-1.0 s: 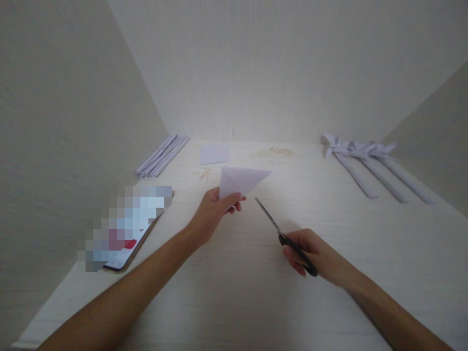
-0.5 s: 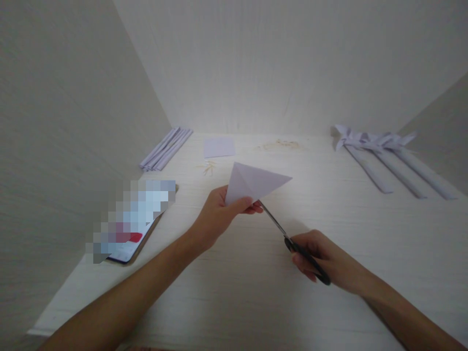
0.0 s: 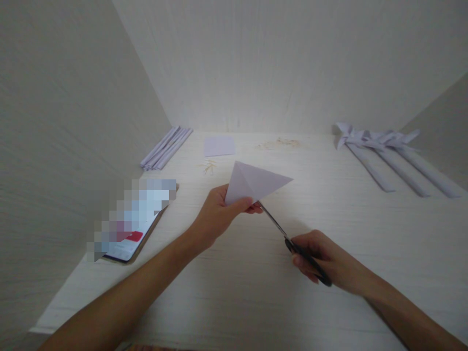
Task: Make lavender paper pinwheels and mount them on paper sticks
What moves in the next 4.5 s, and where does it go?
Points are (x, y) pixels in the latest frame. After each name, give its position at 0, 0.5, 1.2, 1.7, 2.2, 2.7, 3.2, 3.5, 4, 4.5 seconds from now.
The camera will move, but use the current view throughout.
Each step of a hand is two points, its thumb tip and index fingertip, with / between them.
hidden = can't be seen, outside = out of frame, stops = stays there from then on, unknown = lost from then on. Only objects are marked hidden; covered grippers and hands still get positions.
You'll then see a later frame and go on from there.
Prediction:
lavender paper square with diagonal creases: (252, 182) (252, 182) (251, 181) (251, 181) (246, 179) (239, 182) (239, 183) (239, 185) (245, 190) (250, 194)
black-handled scissors: (290, 241) (290, 242) (290, 240) (289, 241) (290, 237) (292, 233) (292, 233) (292, 233) (295, 219) (299, 189)
left hand: (256, 198)/(257, 200) (255, 199)/(258, 201) (257, 196)/(259, 199) (256, 196)/(259, 200) (252, 192)/(255, 194) (250, 196)/(249, 193) (251, 198)/(248, 193) (252, 199)/(248, 193) (254, 206)/(248, 204) (258, 208)/(253, 213)

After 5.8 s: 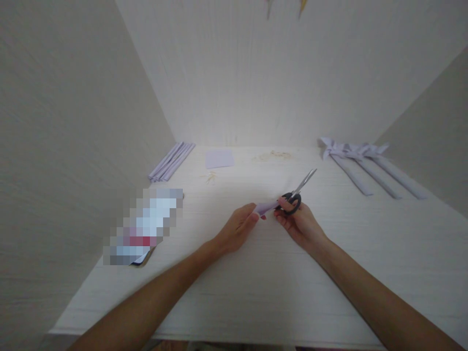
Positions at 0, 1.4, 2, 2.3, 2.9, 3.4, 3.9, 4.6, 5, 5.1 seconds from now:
lavender paper square with diagonal creases: (264, 209) (260, 215) (261, 216) (262, 217) (269, 199) (258, 160) (250, 152) stops
black-handled scissors: (295, 194) (295, 194) (295, 194) (295, 193) (313, 192) (322, 185) (277, 218) (284, 213) (275, 219) (284, 211)
left hand: (258, 211)/(268, 220) (242, 191)/(254, 202) (260, 210)/(259, 203) (262, 217)/(258, 203) (253, 201)/(258, 203) (252, 165)/(254, 167) (243, 158)/(245, 157) stops
right hand: (278, 198)/(280, 201) (276, 206)/(275, 200) (276, 204)/(278, 200) (278, 204)/(281, 202) (290, 194)/(299, 196) (304, 190)/(295, 204) (273, 227)/(275, 244) (280, 218)/(276, 240) (269, 225)/(273, 244) (279, 213)/(275, 235)

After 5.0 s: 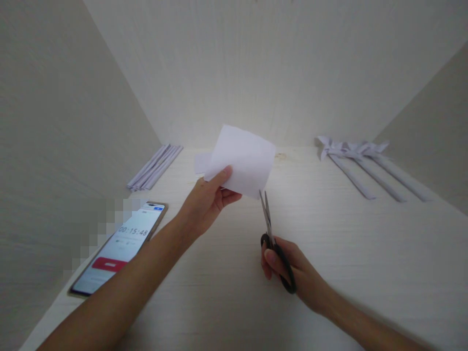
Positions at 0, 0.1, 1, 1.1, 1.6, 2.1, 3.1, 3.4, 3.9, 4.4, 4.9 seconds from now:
black-handled scissors: (271, 239) (281, 228) (270, 237) stops
right hand: (263, 249)/(269, 269) (275, 232)/(271, 257) (261, 247)/(272, 271) (260, 247)/(271, 271) (260, 247)/(271, 270) (260, 248)/(271, 270) stops

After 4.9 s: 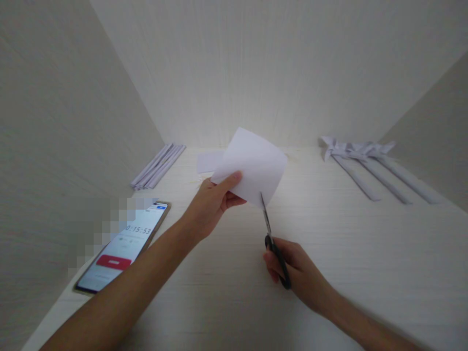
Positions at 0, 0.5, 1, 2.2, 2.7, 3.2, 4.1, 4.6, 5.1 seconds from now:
lavender paper square with diagonal creases: (251, 167) (251, 167) (251, 167) (251, 167) (254, 171) (257, 175) (260, 179) stops
left hand: (242, 173)/(246, 172) (243, 173)/(246, 172) (242, 173)/(247, 173) (244, 173)/(248, 173) (247, 176)/(251, 179) (251, 181)/(254, 186) (254, 184)/(257, 190) (253, 184)/(257, 189) (254, 185)/(255, 186)

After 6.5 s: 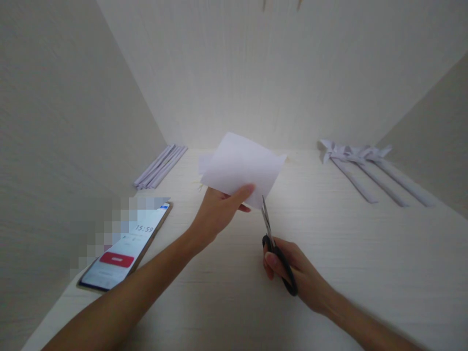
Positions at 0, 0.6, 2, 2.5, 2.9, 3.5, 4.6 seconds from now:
left hand: (256, 184)/(253, 182) (259, 187)/(256, 185) (257, 195)/(260, 200) stops

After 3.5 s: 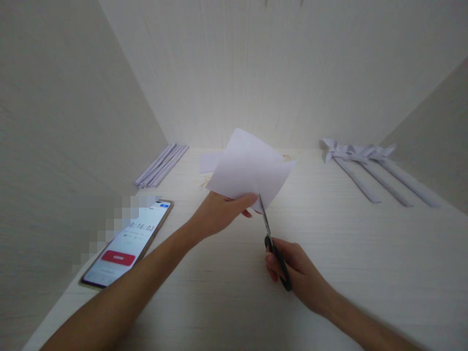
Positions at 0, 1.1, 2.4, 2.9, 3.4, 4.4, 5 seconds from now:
lavender paper square with diagonal creases: (250, 170) (249, 173) (258, 186) (258, 185) (261, 185) (255, 170) (250, 165)
black-handled scissors: (271, 240) (270, 239) (273, 236) (272, 235) (272, 235) (283, 231) (272, 239)
left hand: (259, 195)/(259, 202) (259, 197)/(260, 200) (266, 209)/(265, 211) (266, 209)/(266, 210) (248, 181)/(249, 185) (260, 194)/(259, 189) (259, 189)/(258, 185)
right hand: (262, 252)/(273, 271) (260, 253)/(272, 269) (262, 248)/(272, 267) (262, 248)/(271, 265) (264, 248)/(274, 267) (278, 240)/(273, 262) (266, 252)/(271, 269)

